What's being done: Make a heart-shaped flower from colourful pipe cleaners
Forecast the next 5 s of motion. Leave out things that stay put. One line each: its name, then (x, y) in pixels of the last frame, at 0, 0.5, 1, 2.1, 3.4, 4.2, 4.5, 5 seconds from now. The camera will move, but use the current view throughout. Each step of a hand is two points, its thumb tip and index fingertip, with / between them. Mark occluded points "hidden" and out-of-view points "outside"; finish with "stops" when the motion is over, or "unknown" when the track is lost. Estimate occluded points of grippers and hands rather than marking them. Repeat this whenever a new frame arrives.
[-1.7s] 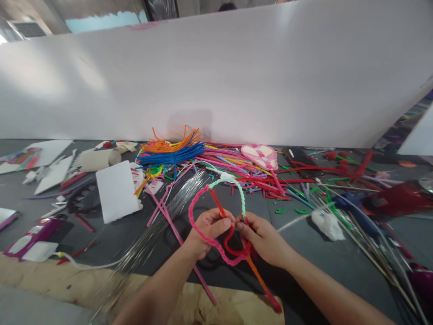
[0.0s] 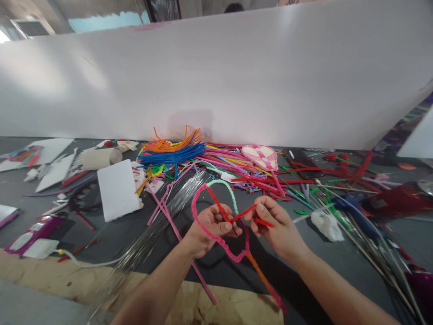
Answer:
pink, mint and red pipe cleaner heart flower: (221, 221) (225, 211) (236, 217) (258, 207) (237, 195) (226, 191) (226, 191) (240, 202)
left hand: (235, 226)/(229, 216) (230, 218)/(228, 214) (238, 224)/(232, 223) (246, 231)/(248, 238) (229, 217)/(230, 201) (224, 211)/(222, 196) (222, 209)/(222, 196) (228, 214)/(234, 223)
right hand: (256, 204)/(258, 211) (258, 207)/(259, 213) (253, 211)/(245, 205) (254, 211)/(246, 208) (237, 217)/(232, 193) (236, 221)/(221, 214) (237, 221)/(218, 206) (251, 199)/(244, 198)

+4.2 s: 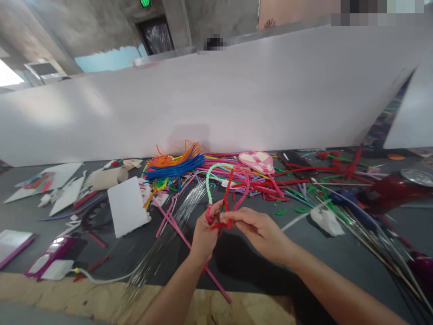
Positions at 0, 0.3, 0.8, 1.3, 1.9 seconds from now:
pink, mint and red pipe cleaner heart flower: (227, 197) (226, 196) (240, 205) (257, 213) (247, 206)
left hand: (227, 215)/(224, 202) (224, 213)/(224, 202) (230, 218)/(236, 225) (241, 225)/(239, 236) (235, 223)/(237, 231)
right hand: (238, 223)/(224, 218) (239, 223)/(220, 211) (249, 201)/(243, 202) (240, 215)/(242, 221) (243, 203)/(246, 209)

